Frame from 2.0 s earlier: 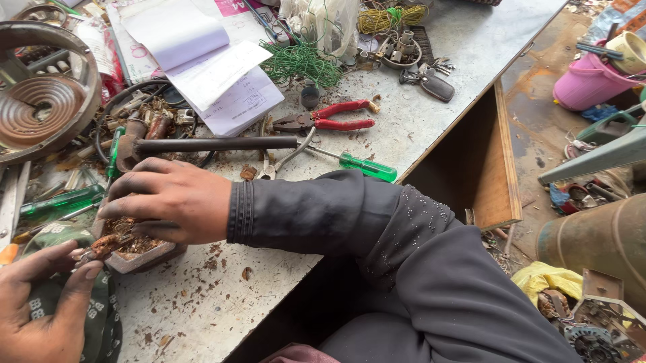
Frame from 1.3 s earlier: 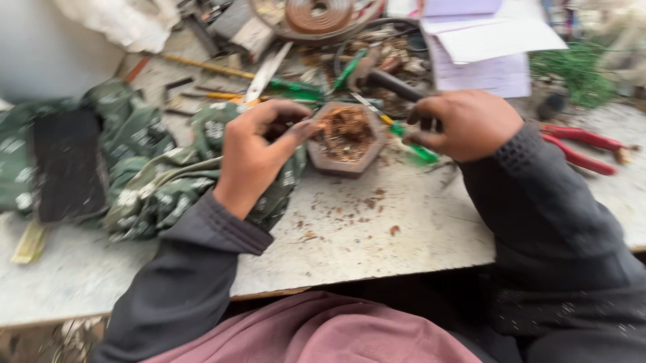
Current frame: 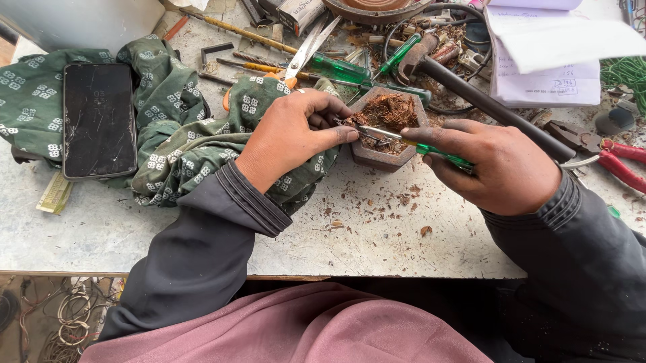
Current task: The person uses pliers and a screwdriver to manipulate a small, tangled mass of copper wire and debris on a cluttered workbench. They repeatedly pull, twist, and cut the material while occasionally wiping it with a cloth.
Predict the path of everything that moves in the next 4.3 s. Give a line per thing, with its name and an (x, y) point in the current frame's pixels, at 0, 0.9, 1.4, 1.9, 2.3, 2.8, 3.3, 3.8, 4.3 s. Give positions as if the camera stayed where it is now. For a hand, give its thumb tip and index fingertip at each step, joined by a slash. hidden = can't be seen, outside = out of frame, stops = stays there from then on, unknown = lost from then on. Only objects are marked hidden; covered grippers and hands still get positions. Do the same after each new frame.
tangled copper wire piece: (353, 122) (350, 120) (357, 121) (351, 124) (357, 123) (362, 129) (357, 129) (370, 103) (382, 109)
small green screwdriver with yellow collar: (419, 146) (380, 143) (364, 113) (473, 111) (497, 147) stops
left hand: (355, 137)/(346, 115) (351, 136)/(334, 119) (350, 131)/(338, 120) (348, 135)/(340, 114) (340, 115)/(332, 95) (343, 125)/(342, 115) (349, 140)/(349, 116) (362, 128)/(343, 104) (378, 137)/(375, 110)
right hand: (432, 165)/(406, 134) (405, 157)/(386, 129) (386, 105)/(377, 99) (497, 129)/(486, 111) (486, 127)/(491, 104) (399, 138)/(395, 122) (380, 153)/(366, 131) (380, 147)/(386, 106) (389, 133)/(389, 108)

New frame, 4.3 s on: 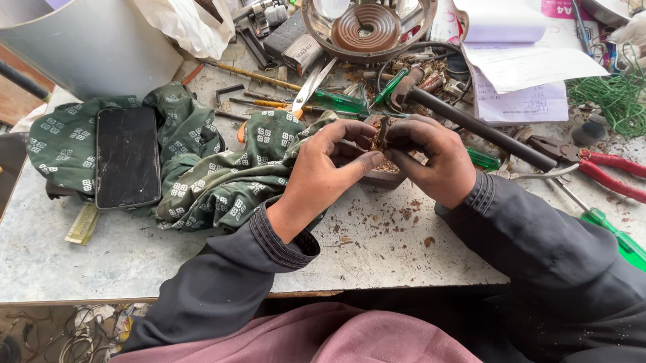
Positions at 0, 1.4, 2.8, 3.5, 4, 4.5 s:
tangled copper wire piece: (381, 134) (380, 139) (382, 133) (381, 149) (380, 139) (389, 142)
left hand: (379, 158)/(375, 135) (375, 158)/(373, 137) (377, 159)/(375, 138) (368, 147)/(371, 118) (365, 146)/(368, 131) (373, 155)/(372, 139)

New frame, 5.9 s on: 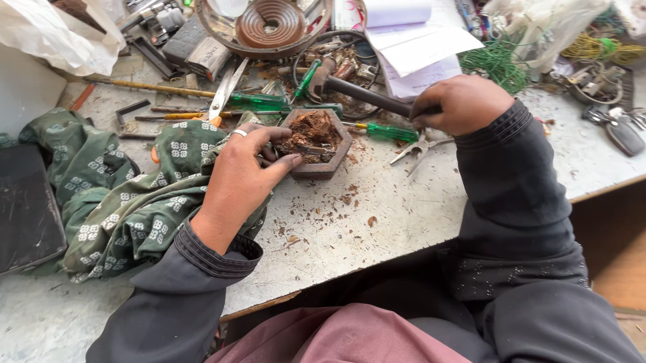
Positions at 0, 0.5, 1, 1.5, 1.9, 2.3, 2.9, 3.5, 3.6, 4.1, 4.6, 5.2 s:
tangled copper wire piece: (298, 148) (288, 142) (260, 114) (250, 112) (254, 117) (247, 123) (257, 127) (281, 131) (273, 124) (255, 123) (262, 132) (264, 132)
silver metal pliers: (421, 146) (410, 149) (443, 88) (333, 73) (309, 119) (305, 120) (308, 125) (321, 110) (328, 100) (316, 137) (312, 151) (314, 147)
left hand: (298, 160)/(288, 134) (282, 153)/(277, 134) (260, 126)/(259, 110) (231, 120)/(235, 104) (231, 121)/(238, 109) (244, 128)/(245, 114) (258, 139)/(251, 123) (270, 140)/(264, 119) (256, 132)/(253, 115) (227, 119)/(238, 108) (245, 136)/(249, 116) (254, 146)/(253, 123)
right hand: (422, 124)/(414, 117) (431, 148)/(424, 137) (467, 70)/(443, 68) (342, 133)/(336, 87) (324, 155)/(323, 119) (321, 158)/(316, 121) (314, 155)/(326, 115) (327, 141)/(332, 108) (330, 144)/(332, 109) (337, 174)/(320, 130) (324, 192)/(315, 143) (318, 170)/(319, 127)

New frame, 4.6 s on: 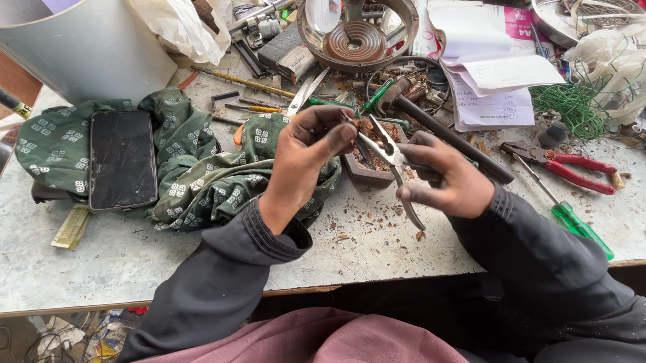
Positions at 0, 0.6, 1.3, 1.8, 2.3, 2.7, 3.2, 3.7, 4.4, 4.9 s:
tangled copper wire piece: (359, 131) (364, 130) (364, 131) (372, 132) (364, 134) (372, 138) (361, 156) (354, 173) (350, 163) (355, 160)
silver metal pliers: (395, 157) (403, 152) (400, 146) (403, 151) (409, 144) (413, 146) (393, 163) (390, 170) (384, 161) (391, 169)
green patterned cloth: (192, 166) (192, 166) (192, 166) (192, 166) (236, 176) (274, 172) (304, 161) (307, 175) (248, 174) (232, 165)
left hand: (346, 131)/(349, 115) (355, 141)/(354, 121) (363, 145)/(357, 122) (365, 145)/(363, 122) (301, 144)/(279, 100) (303, 127)/(300, 116) (337, 176)/(344, 149) (346, 196)/(345, 170) (362, 170)/(338, 156) (338, 151)/(340, 149)
right hand: (400, 197)/(395, 151) (401, 175)/(410, 135) (404, 165)/(409, 134) (410, 170)/(409, 146) (418, 164)/(418, 133) (428, 167)/(432, 152) (415, 178)/(410, 148) (415, 173)/(409, 153) (416, 167)/(411, 147) (411, 189)/(407, 172)

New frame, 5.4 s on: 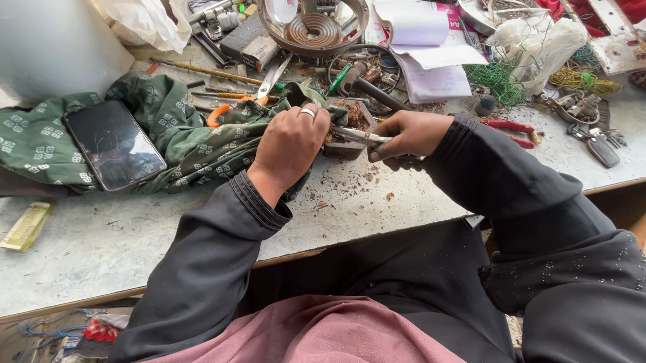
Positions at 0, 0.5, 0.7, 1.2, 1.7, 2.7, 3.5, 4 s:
tangled copper wire piece: (329, 134) (326, 113) (325, 106) (334, 108) (345, 118) (351, 115) (365, 102) (400, 66)
silver metal pliers: (367, 139) (367, 113) (371, 104) (409, 103) hidden hidden hidden (384, 144)
green patterned cloth: (197, 143) (192, 140) (189, 138) (202, 135) (207, 129) (207, 129) (215, 130) (255, 130)
left hand: (317, 124)/(317, 117) (332, 135)/(309, 78) (330, 125)/(310, 85) (330, 110)/(316, 97) (344, 118)/(325, 114) (341, 109)/(329, 107) (339, 126)/(337, 117) (265, 75)/(261, 72)
right hand: (372, 159)/(374, 160) (384, 131)/(380, 106) (387, 120)/(384, 97) (417, 118)/(420, 98) (357, 132)/(347, 108) (362, 126)/(362, 113) (370, 111)/(378, 104) (417, 71)/(417, 67)

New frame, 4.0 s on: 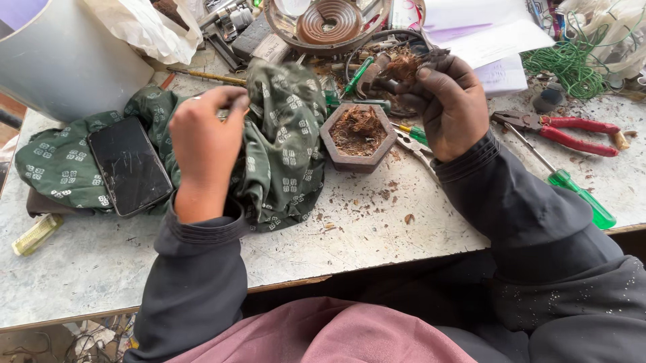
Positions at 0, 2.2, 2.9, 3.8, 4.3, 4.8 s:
tangled copper wire piece: (406, 67) (380, 85) (378, 97) (336, 120) (342, 128) (339, 124)
green patterned cloth: (252, 146) (182, 192) (213, 151) (182, 161) stops
left hand: (244, 96)/(241, 92) outside (202, 79)/(206, 74) (333, 150)/(313, 114) (345, 155)/(317, 109) (337, 143)/(326, 118)
right hand: (428, 71)/(428, 66) (405, 92)/(402, 84) (392, 98)/(395, 89) (343, 144)/(345, 129) (347, 134)/(354, 114) (352, 136)/(348, 118)

